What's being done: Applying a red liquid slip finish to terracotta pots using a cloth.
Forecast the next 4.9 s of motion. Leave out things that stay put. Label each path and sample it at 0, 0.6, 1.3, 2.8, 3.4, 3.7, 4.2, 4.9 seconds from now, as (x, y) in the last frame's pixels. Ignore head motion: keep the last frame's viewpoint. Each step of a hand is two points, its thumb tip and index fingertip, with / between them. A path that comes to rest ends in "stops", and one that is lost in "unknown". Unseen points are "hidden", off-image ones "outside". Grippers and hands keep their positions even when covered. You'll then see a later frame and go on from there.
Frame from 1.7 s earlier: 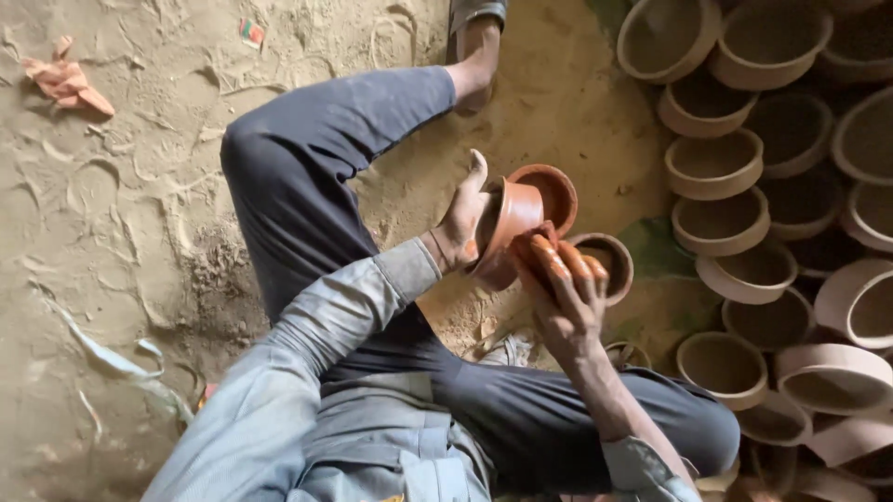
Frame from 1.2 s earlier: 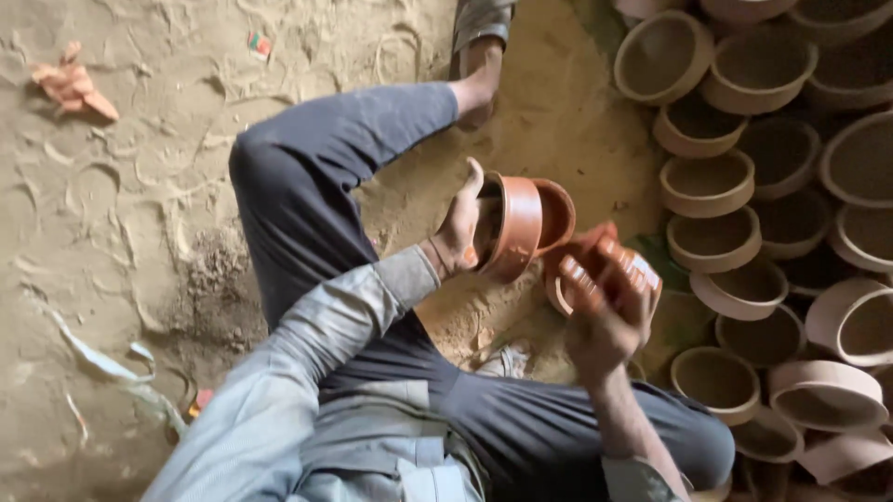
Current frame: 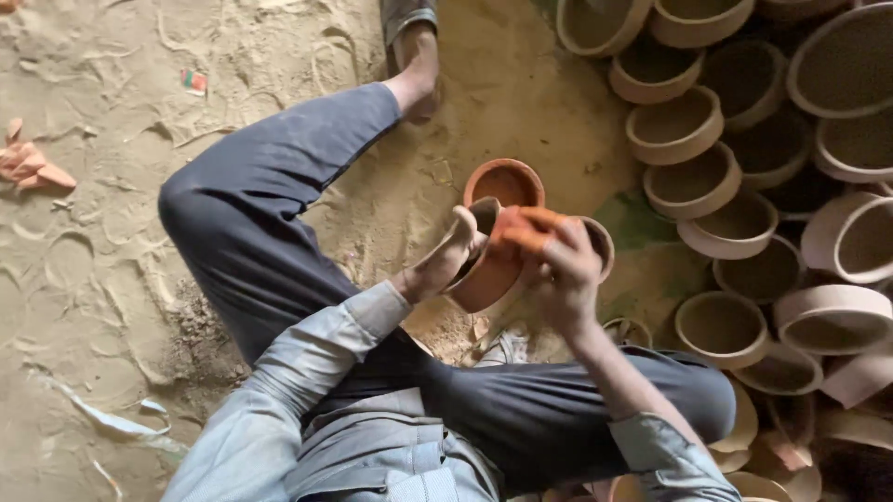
red slip-soaked cloth: (513, 231) (516, 232) (490, 277) (704, 202) (625, 252) (583, 257) (572, 248) (593, 265)
shallow terracotta pot: (483, 259) (474, 271) (466, 279) (582, 257) (589, 236) stops
left hand: (453, 206)/(511, 247) (448, 206)/(499, 257) (451, 210)/(493, 270) (576, 325)/(604, 279) (540, 321)/(553, 274) (536, 323)/(525, 295) (519, 340)/(507, 315) (519, 342)/(509, 318)
right hand: (525, 256)/(505, 240) (523, 248)/(518, 223) (489, 312)/(465, 291) (702, 218)/(726, 191) (619, 261)/(615, 248) (588, 274)/(593, 252) (572, 271)/(561, 251) (585, 288)/(581, 282)

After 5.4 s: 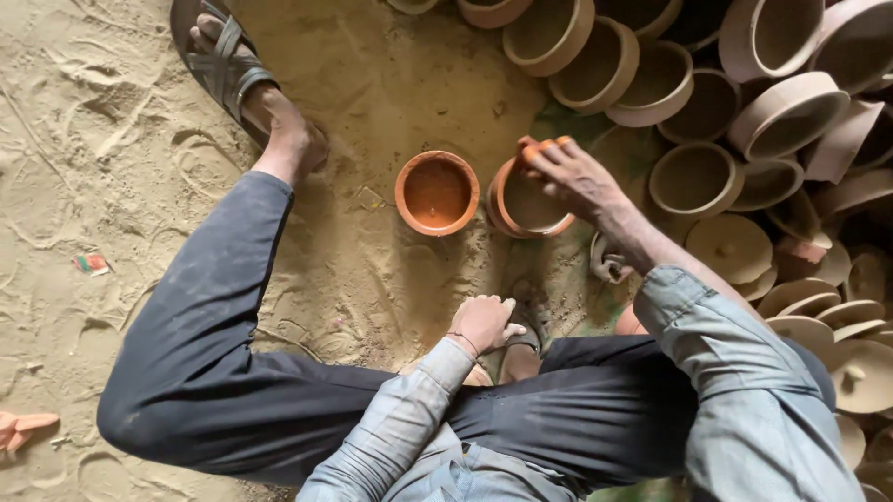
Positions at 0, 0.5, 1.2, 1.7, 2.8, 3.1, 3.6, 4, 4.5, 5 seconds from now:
red slip-soaked cloth: (532, 153) (541, 228) (744, 444) (522, 441) (544, 470) (550, 472) (560, 463) outside (760, 341) outside
shallow terracotta pot: (532, 197) (532, 197) (469, 210) (433, 124) (638, 414) (617, 400) (745, 470) (745, 470) (745, 470) hidden
left hand: (525, 332)/(504, 313) (526, 326)/(509, 307) (453, 242)/(455, 242) (405, 158)/(405, 131) (590, 422)/(597, 416) (571, 406)/(576, 402) (676, 487)/(715, 447) (554, 282)/(560, 236) (462, 326)/(456, 273) (556, 126)/(531, 97)
right hand: (545, 187)/(532, 171) (549, 240)/(537, 215) (738, 462)/(766, 446) (523, 449)/(520, 416) (558, 500)/(554, 469) outside outside/(568, 496) (701, 472)/(692, 454) (758, 356)/(761, 327) outside

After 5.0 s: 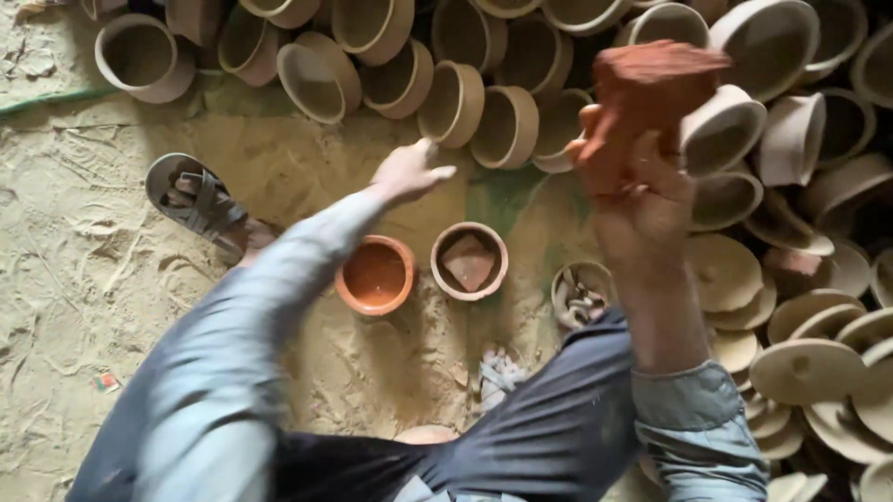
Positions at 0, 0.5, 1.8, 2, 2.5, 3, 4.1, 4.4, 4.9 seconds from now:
red slip-soaked cloth: (645, 100) (584, 82) (538, 64) (519, 64) (342, 218) (349, 271) (336, 279) (310, 290) (370, 265)
shallow terracotta pot: (371, 22) outside (336, 363) (306, 373) (335, 386) (343, 383) (345, 386) (340, 389) (351, 380)
left hand: (453, 171)/(432, 151) (434, 4)/outside (390, 344)/(407, 328) (355, 368)/(345, 355) (337, 353)/(365, 358) (338, 370)/(361, 362) (351, 359)/(376, 355) (345, 360)/(375, 361) (351, 353)/(377, 362)
right hand: (650, 142)/(656, 90) (591, 99)/(597, 67) (540, 86)/(554, 45) (515, 95)/(525, 57) (350, 223)/(321, 181) (355, 291)/(347, 284) (351, 276)/(330, 271) (324, 291)/(309, 293) (363, 265)/(360, 255)

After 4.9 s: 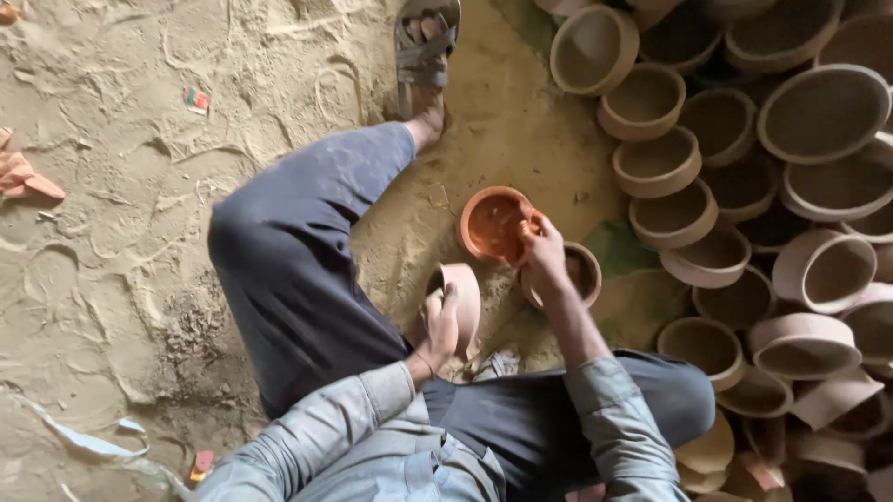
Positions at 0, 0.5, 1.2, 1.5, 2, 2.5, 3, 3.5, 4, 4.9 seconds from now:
red slip-soaked cloth: (525, 230) (520, 268) (531, 272) (594, 237) (551, 275) (530, 267) (571, 237) (568, 231) (526, 229) (519, 298)
shallow terracotta pot: (452, 310) (496, 229) (503, 225) (520, 254) (503, 227) (505, 238) (502, 238) (506, 258) (483, 258) (492, 287)
left hand: (452, 284)/(457, 306) (460, 187)/(485, 191) (449, 201)/(478, 195) (464, 221)/(497, 206) (443, 203)/(486, 198) (455, 206)/(489, 200) (452, 208)/(489, 196) (459, 201)/(497, 198) (473, 252)/(471, 262) (473, 214)/(498, 268)
right hand: (522, 226)/(521, 214) (510, 292)/(492, 277) (538, 293)/(527, 279) (596, 252)/(591, 231) (547, 291)/(543, 281) (537, 295)/(523, 267) (548, 251)/(550, 231) (560, 241)/(569, 217) (529, 252)/(511, 232) (508, 326)/(488, 305)

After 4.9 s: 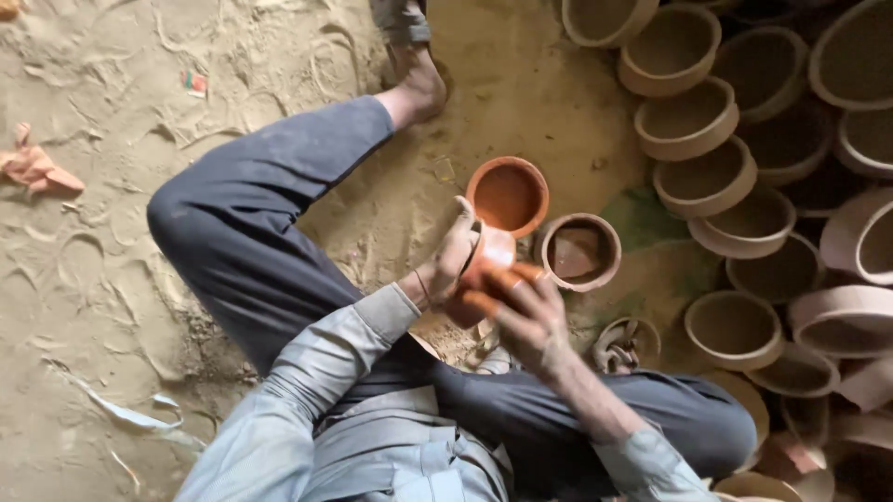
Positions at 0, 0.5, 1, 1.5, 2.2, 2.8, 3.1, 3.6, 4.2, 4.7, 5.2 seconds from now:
red slip-soaked cloth: (500, 283) (496, 283) (492, 286) (497, 269) (514, 236) (477, 283) (513, 234) (517, 235) (480, 268) (521, 285) (718, 219)
shallow terracotta pot: (483, 273) (479, 271) (481, 266) (477, 266) (476, 277) (464, 286) (473, 273) (473, 275) (457, 291) (478, 303) (570, 263)
left hand: (458, 200)/(485, 254) (461, 203)/(484, 254) (452, 195)/(513, 239) (451, 210)/(493, 249) (455, 205)/(518, 252) (439, 208)/(495, 262) (452, 203)/(509, 245) (439, 222)/(476, 274) (433, 212)/(476, 271) (446, 250)/(474, 295) (607, 276)/(578, 263)
right hand: (492, 313)/(467, 294) (488, 310)/(465, 293) (487, 313)/(465, 292) (504, 285)/(483, 276) (517, 250)/(510, 230) (489, 304)/(464, 292) (524, 253)/(514, 224) (532, 259)/(517, 228) (492, 291)/(470, 276) (509, 272)/(497, 264) (748, 224)/(744, 203)

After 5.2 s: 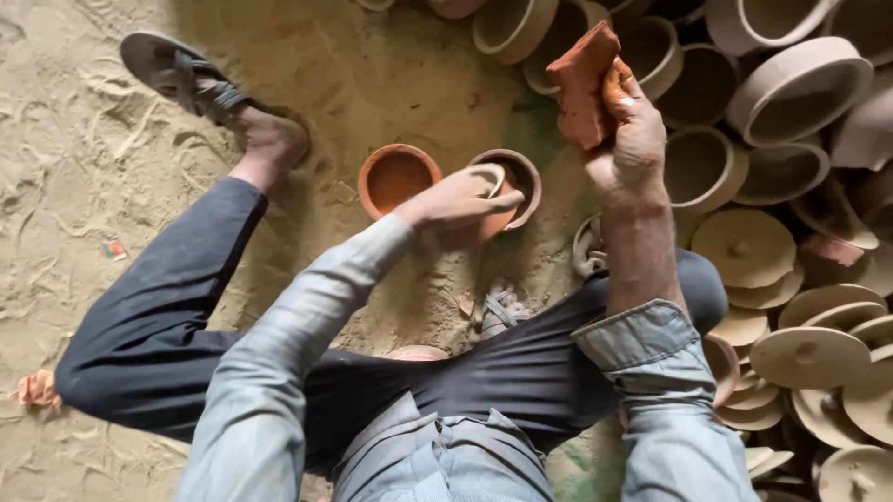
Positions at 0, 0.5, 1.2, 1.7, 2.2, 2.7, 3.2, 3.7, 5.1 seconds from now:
red slip-soaked cloth: (585, 86) (540, 105) (520, 211) (466, 185) (489, 141) (542, 137) (532, 184) (650, 204) (477, 443)
shallow terracotta pot: (477, 206) (495, 187) (486, 179) (486, 179) (486, 179) (486, 179) (486, 179) (490, 191) (671, 471)
left hand: (516, 201)/(492, 200) (515, 260)/(525, 196) (490, 253)/(484, 203) (479, 242)/(479, 213) (475, 246)/(474, 213) (472, 242)/(474, 214) (470, 235)/(467, 215) (487, 253)/(489, 215) (623, 474)/(625, 468)
right hand: (615, 75)/(601, 54) (555, 128)/(548, 84) (538, 220)/(520, 200) (465, 199)/(455, 176) (500, 170)/(482, 144) (546, 165)/(539, 160) (542, 202)/(520, 192) (650, 234)/(666, 190) (482, 441)/(475, 415)

